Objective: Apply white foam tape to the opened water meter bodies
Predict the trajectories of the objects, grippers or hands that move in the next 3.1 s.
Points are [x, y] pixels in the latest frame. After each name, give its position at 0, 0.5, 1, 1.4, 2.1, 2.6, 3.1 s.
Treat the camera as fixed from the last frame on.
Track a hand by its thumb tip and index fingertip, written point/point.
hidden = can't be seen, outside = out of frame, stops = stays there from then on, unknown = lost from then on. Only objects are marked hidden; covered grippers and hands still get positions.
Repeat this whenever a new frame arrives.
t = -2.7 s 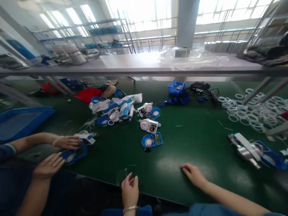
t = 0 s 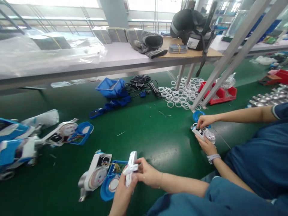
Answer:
white foam tape roll: [131, 168] [141, 164] [151, 160] [147, 168] [154, 169] outside outside
right hand: [131, 178]/[134, 165] [184, 138]/[186, 133] [166, 160]/[163, 154] [167, 166]/[165, 168] [159, 196]/[165, 155] outside/[151, 177] [156, 214]/[151, 202]

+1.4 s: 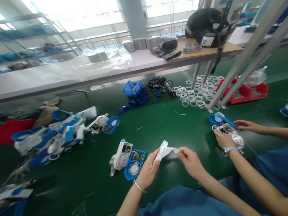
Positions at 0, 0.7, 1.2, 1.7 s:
white foam tape roll: [161, 153] [166, 155] [159, 194] [149, 205]
left hand: [159, 161]/[160, 150] [172, 170]/[163, 151] [159, 177]/[170, 163] [145, 191]/[161, 176]
right hand: [178, 154]/[176, 156] [170, 175]/[177, 145] [169, 189]/[164, 159] [167, 188]/[164, 180]

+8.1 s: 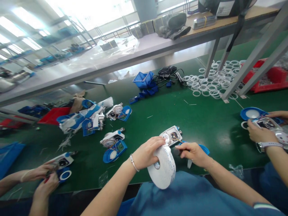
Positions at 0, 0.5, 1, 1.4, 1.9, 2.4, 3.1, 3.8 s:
white foam tape roll: [162, 167] [160, 171] [163, 172] [167, 171] [164, 172] [165, 172] [162, 170] [162, 173]
opened water meter with blue cover: [171, 137] [171, 137] [171, 137] [171, 137] [168, 136] [165, 136] [164, 135] [164, 139]
black cylindrical battery: [181, 151] [174, 164] [172, 152] [171, 144] [176, 126] [170, 126] [166, 127] hidden
left hand: [154, 157]/[167, 144] [157, 158]/[170, 151] [156, 159]/[169, 149] [166, 161]/[176, 153] [161, 164]/[170, 152] [164, 163]/[169, 153] [163, 161]/[169, 152] [161, 161]/[168, 153]
right hand: [180, 155]/[175, 150] [177, 164]/[178, 162] [177, 153]/[176, 152] [176, 144]/[176, 144] [180, 128]/[180, 126] [169, 128]/[169, 128] [168, 128]/[165, 127] [162, 134]/[162, 135]

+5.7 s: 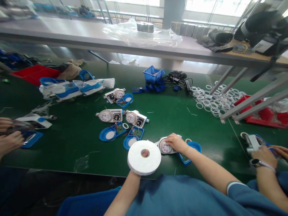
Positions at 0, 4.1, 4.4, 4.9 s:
white foam tape roll: hidden [147, 158] [157, 158] [167, 165]
opened water meter with blue cover: [170, 145] [203, 121] stops
opened water meter with blue cover: [136, 119] hidden [184, 139] [184, 139]

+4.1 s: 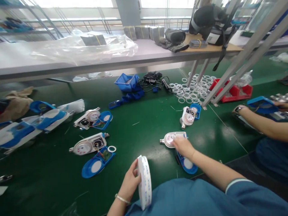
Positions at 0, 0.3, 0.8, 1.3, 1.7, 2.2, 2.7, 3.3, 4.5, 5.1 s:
white foam tape roll: [144, 182] [155, 178] [167, 180] [172, 177] [174, 176] [176, 170] [188, 166] [172, 162] [171, 160] [169, 165]
black cylindrical battery: hidden hidden [177, 151] [181, 162] [181, 159] [179, 153] [185, 137] [181, 130] hidden hidden
left hand: [144, 173]/[140, 159] [145, 172]/[152, 155] [160, 174]/[171, 159] [166, 173]/[174, 157] [166, 171]/[173, 154] [169, 166]/[177, 152] [185, 157]/[191, 150] [175, 152]/[176, 145] [173, 150]/[176, 143] [163, 162]/[170, 147]

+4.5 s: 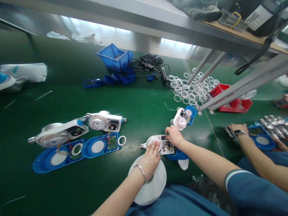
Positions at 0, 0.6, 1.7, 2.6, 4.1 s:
white foam tape roll: [148, 179] [143, 185] [146, 189] [132, 171] [138, 179]
opened water meter with blue cover: [160, 145] [159, 149] [161, 151] stops
left hand: [153, 166]/[159, 156] [137, 178]/[151, 159] [141, 182]/[156, 163] [123, 165]/[124, 149] [130, 175]/[123, 155]
right hand: [166, 138]/[166, 134] [153, 140]/[150, 141] [145, 155]/[145, 154] [148, 162]/[148, 159] [147, 165]/[147, 164]

